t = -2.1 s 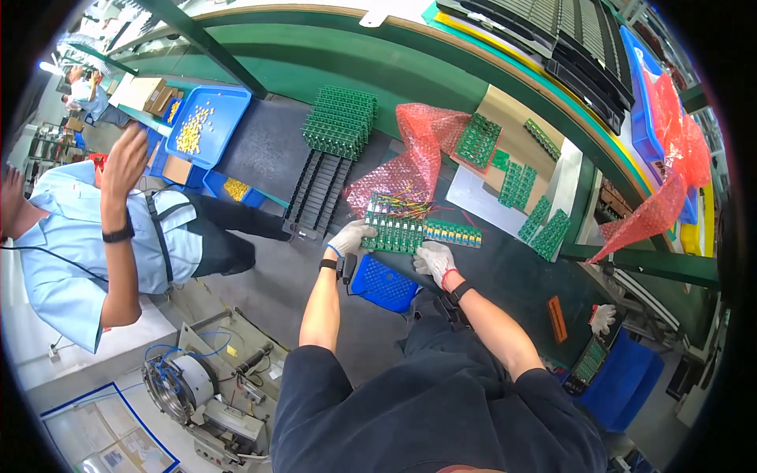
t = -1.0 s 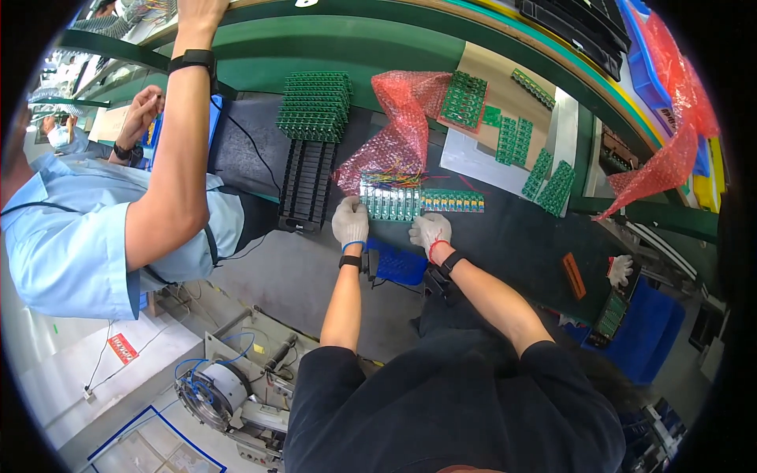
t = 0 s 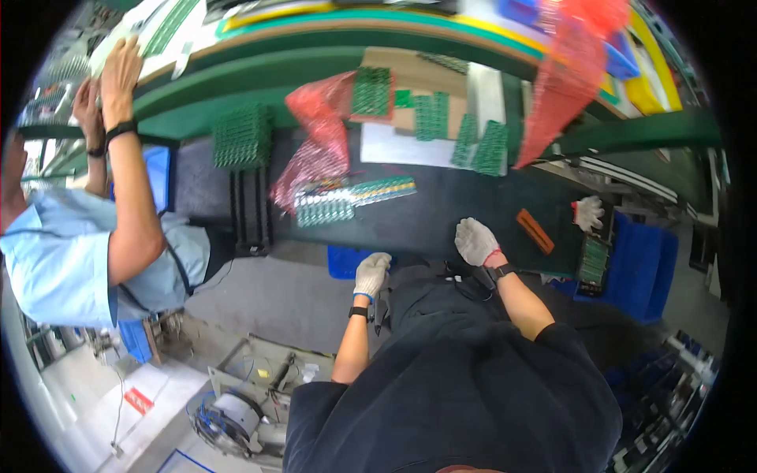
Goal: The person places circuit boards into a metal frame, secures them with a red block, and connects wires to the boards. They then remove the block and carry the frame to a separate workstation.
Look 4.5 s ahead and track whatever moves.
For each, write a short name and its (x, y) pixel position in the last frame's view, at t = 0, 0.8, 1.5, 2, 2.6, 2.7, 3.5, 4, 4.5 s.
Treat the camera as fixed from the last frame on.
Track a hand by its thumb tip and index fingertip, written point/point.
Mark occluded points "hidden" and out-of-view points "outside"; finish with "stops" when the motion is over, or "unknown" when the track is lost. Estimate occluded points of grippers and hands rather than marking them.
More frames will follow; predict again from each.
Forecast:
metal frame fixture: hidden (517, 87) (539, 117) (555, 143) (485, 238) (473, 235) (453, 217) (453, 217) (459, 228)
red-brown block: hidden hidden hidden (554, 142) (491, 241) (478, 238) (455, 222) (451, 220) (457, 232)
red-brown block: hidden (522, 84) (542, 108) (556, 128) (483, 225) (471, 221) (451, 207) (449, 206) (456, 217)
green circuit board panel with colored wires: hidden hidden hidden (554, 157) (491, 253) (478, 252) (453, 235) (450, 235) (457, 245)
narrow circuit board strip with yellow components: hidden hidden hidden hidden (485, 215) (472, 211) (452, 197) (449, 197) (456, 206)
left hand: (383, 257)/(385, 257) (388, 264)/(385, 262) (412, 340)/(414, 338) (417, 303)/(417, 307) (436, 259)/(419, 250) (428, 255)/(412, 246) (407, 239)/(402, 225) (417, 246)/(416, 239) (427, 250)/(428, 248)
right hand: (465, 216)/(457, 220) (513, 118)/(501, 118) (499, 107)/(500, 101) (543, 157)/(537, 152) (466, 259)/(456, 253) (454, 254)/(443, 249) (439, 239)/(449, 234) (447, 250)/(445, 242) (456, 258)/(452, 250)

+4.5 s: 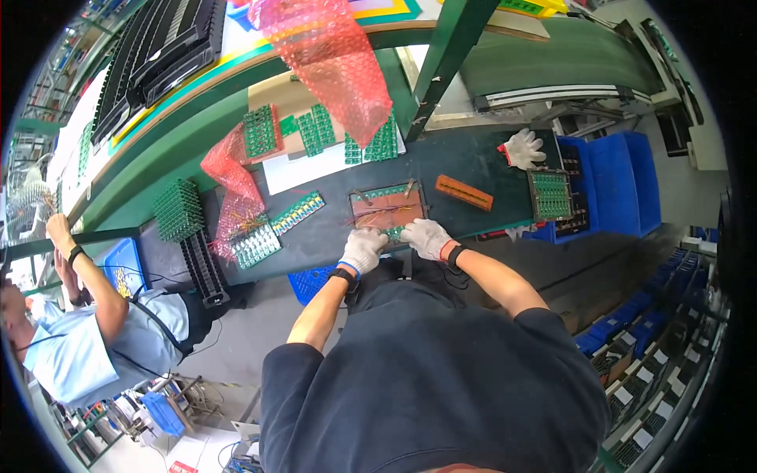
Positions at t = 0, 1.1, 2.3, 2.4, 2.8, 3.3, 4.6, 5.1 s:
left hand: (379, 246)/(380, 243) (360, 203)/(362, 201) (367, 204)/(365, 204) (368, 206)/(365, 207) (366, 205)/(364, 203) (367, 203)/(366, 201) (380, 236)/(378, 233) (370, 228)/(368, 228)
right hand: (413, 245)/(406, 238) (408, 196)/(407, 192) (403, 194)/(408, 191) (404, 198)/(408, 194) (402, 190)/(405, 188) (405, 191)/(409, 188) (422, 227)/(421, 214) (425, 222)/(423, 206)

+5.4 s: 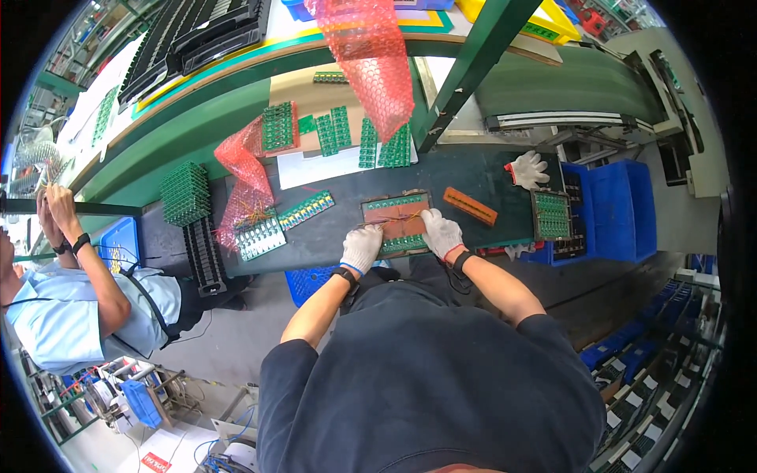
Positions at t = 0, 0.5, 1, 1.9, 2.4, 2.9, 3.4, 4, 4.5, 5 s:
red-brown block: (400, 228) (400, 233) (401, 230) (402, 238) (414, 243) (461, 202) (467, 191) stops
left hand: (374, 234)/(371, 233) (370, 237)/(367, 238) (371, 237)/(368, 234) (392, 256)/(383, 241) (412, 246)/(397, 230) (386, 218)/(381, 215) (380, 223)/(375, 219) (377, 218)/(373, 218) (378, 219)/(375, 215) (367, 219)/(366, 216)
right hand: (426, 233)/(427, 216) (429, 235)/(428, 221) (430, 233)/(430, 219) (419, 243)/(416, 227) (425, 258)/(420, 241) (477, 208)/(475, 199) (479, 204)/(481, 193) (468, 236)/(472, 226) (447, 226)/(448, 217) (421, 214)/(418, 209)

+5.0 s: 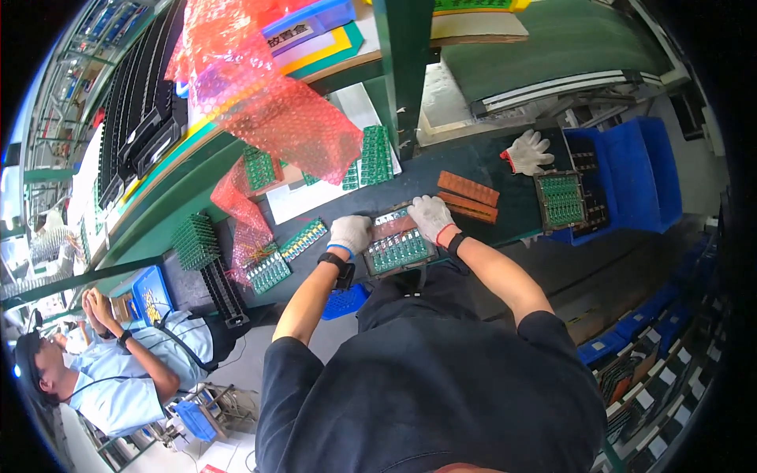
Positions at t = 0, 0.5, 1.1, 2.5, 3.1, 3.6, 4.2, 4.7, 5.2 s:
red-brown block: (393, 227) (393, 225) (421, 208) (467, 203) stops
green circuit board panel with colored wires: (399, 251) (399, 251) (399, 251) (391, 252) (378, 250) (302, 276) (320, 277) (326, 275) (288, 281)
left hand: (367, 233)/(366, 228) (361, 232)/(365, 225) (381, 201)/(395, 214) (372, 246)/(367, 237) (362, 250)/(360, 242) (306, 285)/(302, 282) (310, 285)/(305, 279) (317, 283)/(306, 274) (271, 284)/(266, 279)
right hand: (421, 219)/(417, 214) (421, 221)/(418, 209) (454, 210)/(450, 222) (419, 233)/(415, 221) (410, 232)/(407, 227) (330, 248)/(321, 248) (338, 252)/(330, 249) (334, 253)/(329, 249) (294, 263)/(292, 259)

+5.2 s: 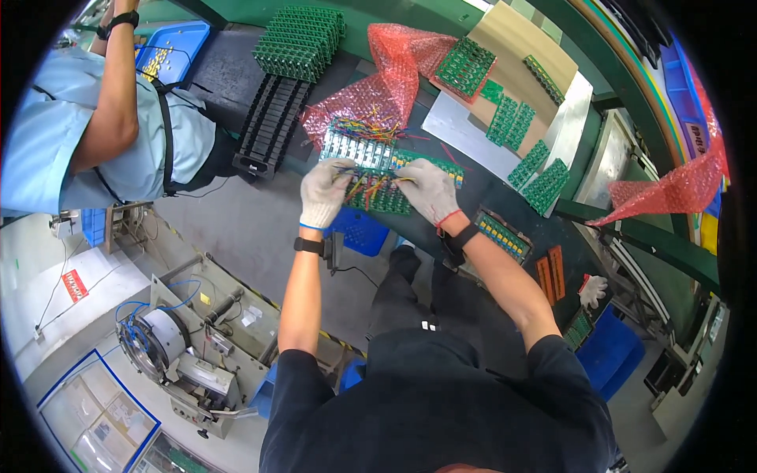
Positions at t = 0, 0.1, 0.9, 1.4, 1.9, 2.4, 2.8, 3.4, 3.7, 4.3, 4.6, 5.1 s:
green circuit board panel with colored wires: (378, 193) (366, 184) (362, 164) stops
narrow circuit board strip with yellow components: (503, 236) (503, 236) (503, 236) (503, 236) (503, 236) (506, 239) (513, 242) (489, 215) (439, 173) (440, 177) (443, 178) (439, 184)
left hand: (349, 176)/(349, 165) (338, 163)/(337, 155) (317, 190)/(317, 186) (367, 202)/(371, 200) (479, 253)/(477, 251) (468, 249)/(466, 247) (487, 225)/(490, 229) (449, 199)/(454, 200) (405, 167)/(411, 167) (403, 164)/(402, 168) (406, 163)/(402, 172) (395, 160)/(390, 166)
right hand: (401, 182)/(400, 177) (388, 174)/(387, 168) (389, 203)/(392, 188) (435, 226)/(436, 213) (492, 248)/(500, 234) (495, 247)/(501, 239) (506, 237)/(511, 234) (518, 278)/(529, 268) (494, 282)/(498, 275) (489, 283)/(490, 277) (489, 284)/(490, 279) (507, 206)/(500, 203)

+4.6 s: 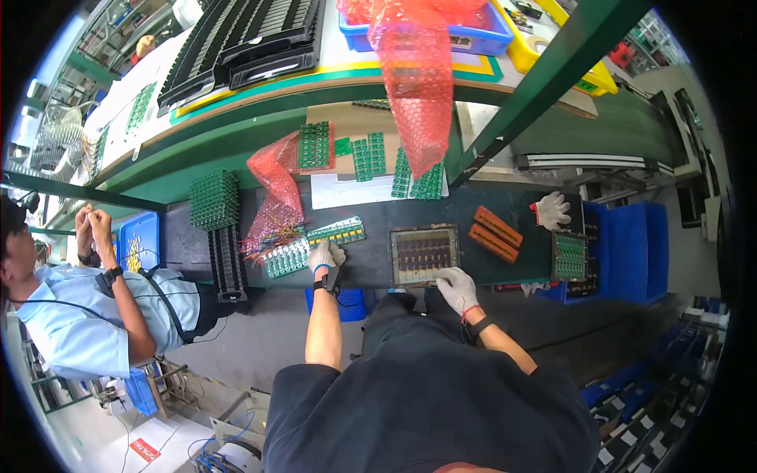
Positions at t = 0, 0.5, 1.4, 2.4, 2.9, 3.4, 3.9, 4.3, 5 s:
green circuit board panel without wires: (214, 194) (214, 194) (214, 194) (219, 192) (381, 264) (422, 261) (422, 264) stops
left hand: (327, 236)/(327, 245) (317, 239)/(317, 245) (324, 242)/(329, 247) (210, 217)/(211, 219) (353, 272)/(351, 271) (403, 293)/(405, 292) (413, 277)/(415, 283) (415, 277)/(410, 282) (395, 279)/(387, 291)
right hand: (440, 279)/(441, 274) (415, 211)/(412, 214) (428, 206)/(433, 206) (470, 278)/(466, 277) (422, 253)/(417, 241) (422, 249)/(416, 241) (418, 252)/(414, 246) (419, 258)/(415, 247) (426, 274)/(420, 265)

